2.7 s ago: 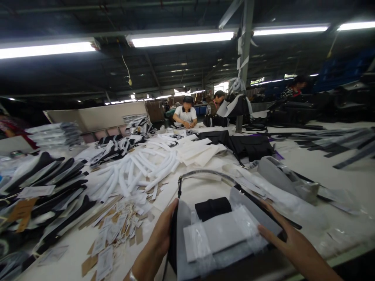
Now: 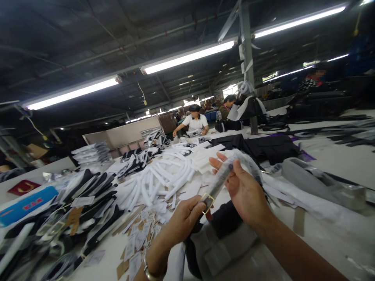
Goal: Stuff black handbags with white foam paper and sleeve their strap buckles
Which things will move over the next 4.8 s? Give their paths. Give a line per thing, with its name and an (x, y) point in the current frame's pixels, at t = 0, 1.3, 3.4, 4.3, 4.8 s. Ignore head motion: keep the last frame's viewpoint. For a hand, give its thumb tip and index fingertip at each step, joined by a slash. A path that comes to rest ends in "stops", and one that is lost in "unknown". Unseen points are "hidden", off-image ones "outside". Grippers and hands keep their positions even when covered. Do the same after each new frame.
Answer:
black handbag with wrapped strap: (226, 234) (210, 238) hidden hidden hidden
bunch of coiled wrapped straps: hidden hidden (195, 133) (197, 142) (196, 145)
left hand: (206, 204)/(211, 218) (200, 198)/(209, 217) unknown
right hand: (236, 159)/(221, 155) (212, 187)/(205, 178) (207, 142)/(207, 143) (202, 142)/(207, 140) (197, 144)/(200, 144)

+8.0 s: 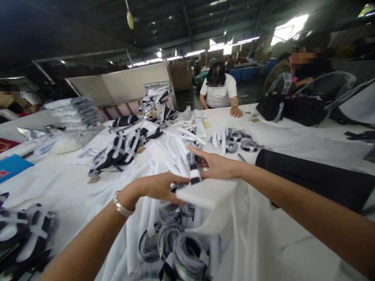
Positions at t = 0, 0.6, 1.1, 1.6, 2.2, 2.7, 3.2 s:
bunch of coiled wrapped straps: (179, 230) (175, 228) (175, 236) (176, 216) stops
white foam paper sheet: (208, 193) (225, 169) (251, 218) hidden hidden hidden hidden
left hand: (182, 202)/(190, 184) (202, 227)/(207, 215) (183, 268)/(190, 254) unknown
right hand: (198, 175)/(189, 146) (206, 167)/(205, 162) (218, 206)/(200, 187) unknown

